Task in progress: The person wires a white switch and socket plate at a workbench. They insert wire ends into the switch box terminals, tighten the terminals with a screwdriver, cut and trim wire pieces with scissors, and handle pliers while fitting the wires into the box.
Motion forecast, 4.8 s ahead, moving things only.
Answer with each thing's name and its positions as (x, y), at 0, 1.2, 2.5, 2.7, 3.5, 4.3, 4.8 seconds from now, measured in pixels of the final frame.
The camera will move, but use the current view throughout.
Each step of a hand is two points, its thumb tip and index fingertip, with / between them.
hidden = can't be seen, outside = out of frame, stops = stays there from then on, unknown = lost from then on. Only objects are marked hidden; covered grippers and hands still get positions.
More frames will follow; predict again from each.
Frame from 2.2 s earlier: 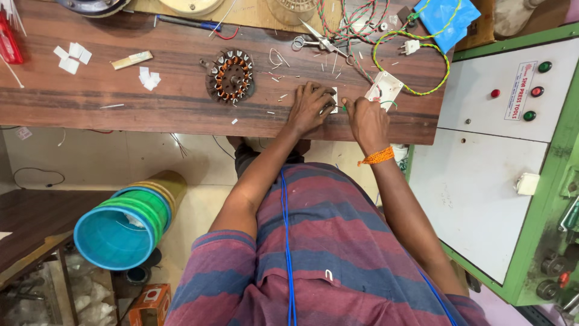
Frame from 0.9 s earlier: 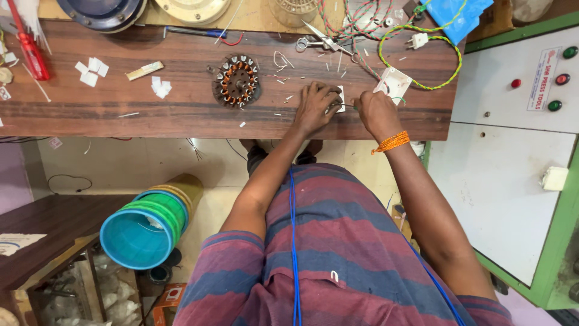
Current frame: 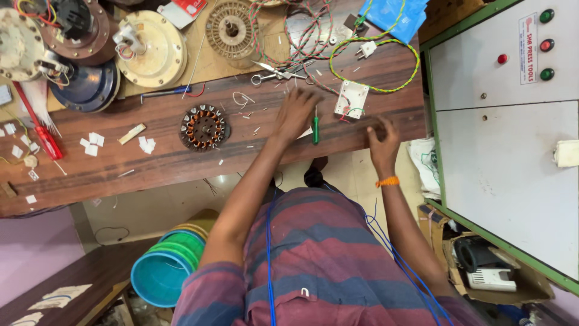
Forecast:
white plastic switch box: (352, 99) (355, 99) (325, 96) (334, 95) (320, 106) stops
red and green twisted wire: (299, 50) (301, 51) (346, 105) (362, 108) (328, 104) (322, 111) (314, 118)
left hand: (310, 111)/(318, 98) (352, 103)/(348, 95) (324, 114)/(321, 99) (346, 116)/(349, 96) (342, 118)/(339, 108) (326, 123)/(324, 112) (324, 128)/(320, 117)
right hand: (370, 127)/(377, 116) (367, 114)/(378, 92) (392, 114)/(388, 110) (392, 110)/(388, 107) (350, 119)/(355, 109) (342, 124)/(341, 122) (336, 134)/(337, 133)

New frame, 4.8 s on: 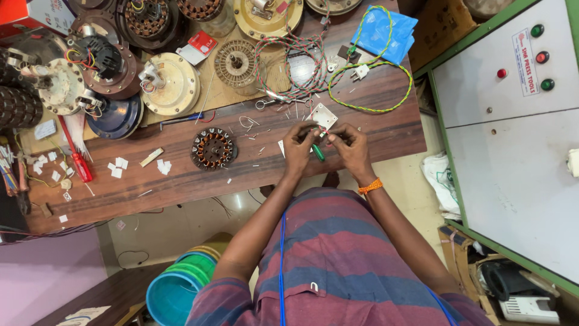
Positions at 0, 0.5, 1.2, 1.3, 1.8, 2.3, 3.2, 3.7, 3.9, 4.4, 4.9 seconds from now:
red and green twisted wire: (324, 133) (334, 137) (330, 137) (331, 134) (329, 137) (324, 131) (311, 132) (304, 137) (318, 136) (328, 130) (349, 124)
left hand: (319, 132)/(316, 123) (333, 142)/(332, 133) (325, 133)/(325, 125) (327, 130)/(327, 124) (324, 144)/(322, 136) (321, 122)/(318, 122) (295, 126)/(308, 127) (292, 126)/(306, 135) (308, 140)/(308, 137) (318, 135)/(317, 120) (330, 136)/(328, 127)
right hand: (330, 137)/(331, 136) (339, 133)/(338, 134) (334, 138)/(333, 138) (335, 136)/(335, 136) (334, 140)/(333, 133) (332, 129)/(336, 125) (320, 136)/(320, 131) (314, 137)/(313, 133) (334, 139)/(332, 125) (315, 133)/(323, 129) (377, 112)/(369, 121)

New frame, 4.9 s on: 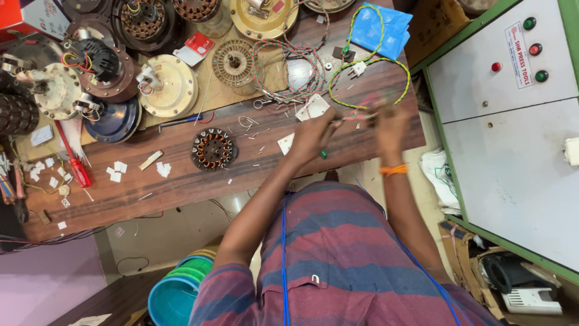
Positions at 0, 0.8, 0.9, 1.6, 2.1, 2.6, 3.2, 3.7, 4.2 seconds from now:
white plastic switch box: (313, 108) (292, 110) (300, 101) (376, 98) (407, 126) (399, 135) (356, 151) (351, 182) (377, 179)
red and green twisted wire: (357, 114) (336, 84) (354, 96) (341, 79) (375, 110) (378, 130) (346, 144) (337, 174) (353, 172)
left hand: (338, 127)/(336, 118) (318, 101)/(317, 83) (343, 115)/(343, 95) (280, 75)/(289, 61) (351, 106)/(365, 82) (359, 129)/(354, 133) (342, 147)/(348, 147) (335, 178)/(342, 172) (354, 180)/(361, 173)
right hand: (385, 101)/(377, 111) (292, 120)/(310, 86) (294, 116)/(316, 77) (368, 118)/(387, 80) (399, 154)/(428, 116) (391, 162)/(419, 113) (351, 177)/(376, 119) (345, 199)/(346, 156) (363, 184)/(374, 154)

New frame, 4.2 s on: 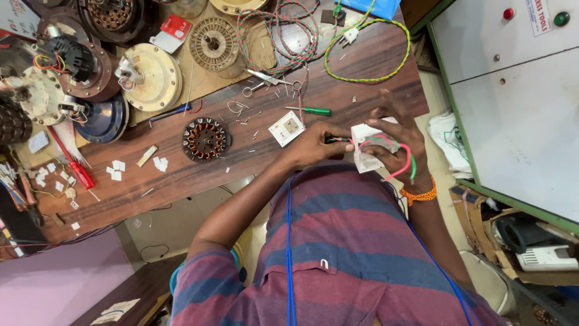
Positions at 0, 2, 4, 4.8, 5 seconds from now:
white plastic switch box: (373, 147) (388, 143) hidden (323, 127) (323, 127)
red and green twisted wire: (350, 141) hidden hidden (261, 65) (261, 65)
long blue wire: (289, 249) (289, 249) outside (247, 240) (204, 211)
right hand: (360, 153)/(370, 119) (386, 141)/(392, 130) outside (269, 235)/(264, 225) (328, 150)/(333, 146)

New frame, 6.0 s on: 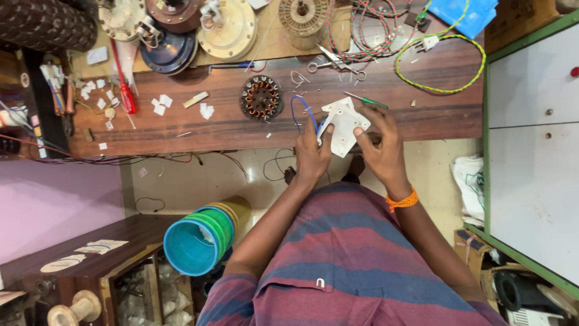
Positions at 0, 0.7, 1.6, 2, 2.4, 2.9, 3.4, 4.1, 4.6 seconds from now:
green-handled screwdriver: (368, 101) (368, 101) (368, 101) (368, 101) (368, 101) (368, 101) (368, 101) (378, 95) (378, 113)
white plastic switch box: (345, 129) (338, 139) (327, 123) (313, 123) (307, 123) (308, 118) (315, 134) (298, 125) (302, 131)
long blue wire: (308, 113) (322, 123) (295, 148) (297, 139) (293, 138) (290, 136) (297, 143) (283, 138) (281, 141)
left hand: (330, 127)/(321, 114) (323, 133)/(321, 128) (297, 146)/(295, 138) (303, 139)/(289, 119) (292, 138)/(286, 116) (292, 136)/(284, 115) (293, 148)/(286, 115) (284, 138)/(279, 124) (297, 137)/(286, 118)
right hand: (356, 131)/(361, 110) (343, 145)/(351, 118) (327, 113)/(336, 83) (316, 117)/(313, 102) (309, 116)/(305, 100) (309, 109)/(307, 94) (315, 128)/(317, 111) (375, 104)/(381, 89) (379, 122)/(371, 106)

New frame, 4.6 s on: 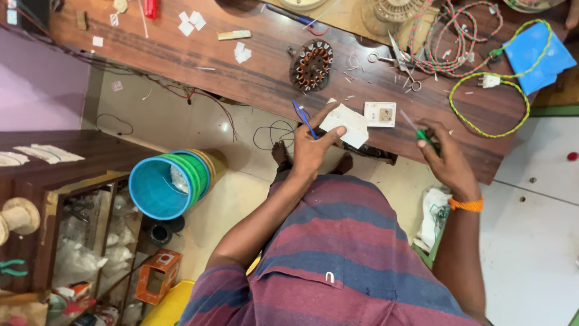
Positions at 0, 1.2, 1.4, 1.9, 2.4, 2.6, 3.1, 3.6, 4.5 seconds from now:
green-handled screwdriver: (420, 134) (389, 169) (389, 174) (387, 182) (375, 170) (373, 172) (388, 177) (376, 180) (377, 190)
white plastic switch box: (346, 125) (360, 152) (360, 155) (357, 152) (350, 147) (348, 149) (352, 156) (349, 161) (352, 170)
long blue wire: (305, 120) (341, 130) (342, 131) (343, 133) (341, 135) (333, 134) (339, 139) (338, 140) (341, 144)
left hand: (345, 131)/(339, 105) (362, 149)/(367, 136) (362, 151)/(367, 139) (361, 151)/(366, 138) (357, 149)/(360, 136) (350, 147)/(353, 136) (358, 155)/(362, 145) (357, 152)/(360, 144) (361, 157)/(367, 150)
right hand: (420, 145)/(420, 127) (391, 184)/(392, 171) (390, 189)/(392, 176) (383, 193)/(386, 177) (383, 196)/(379, 173) (378, 190)/(377, 173) (388, 186)/(388, 174) (383, 193)/(382, 177) (382, 191)/(375, 185)

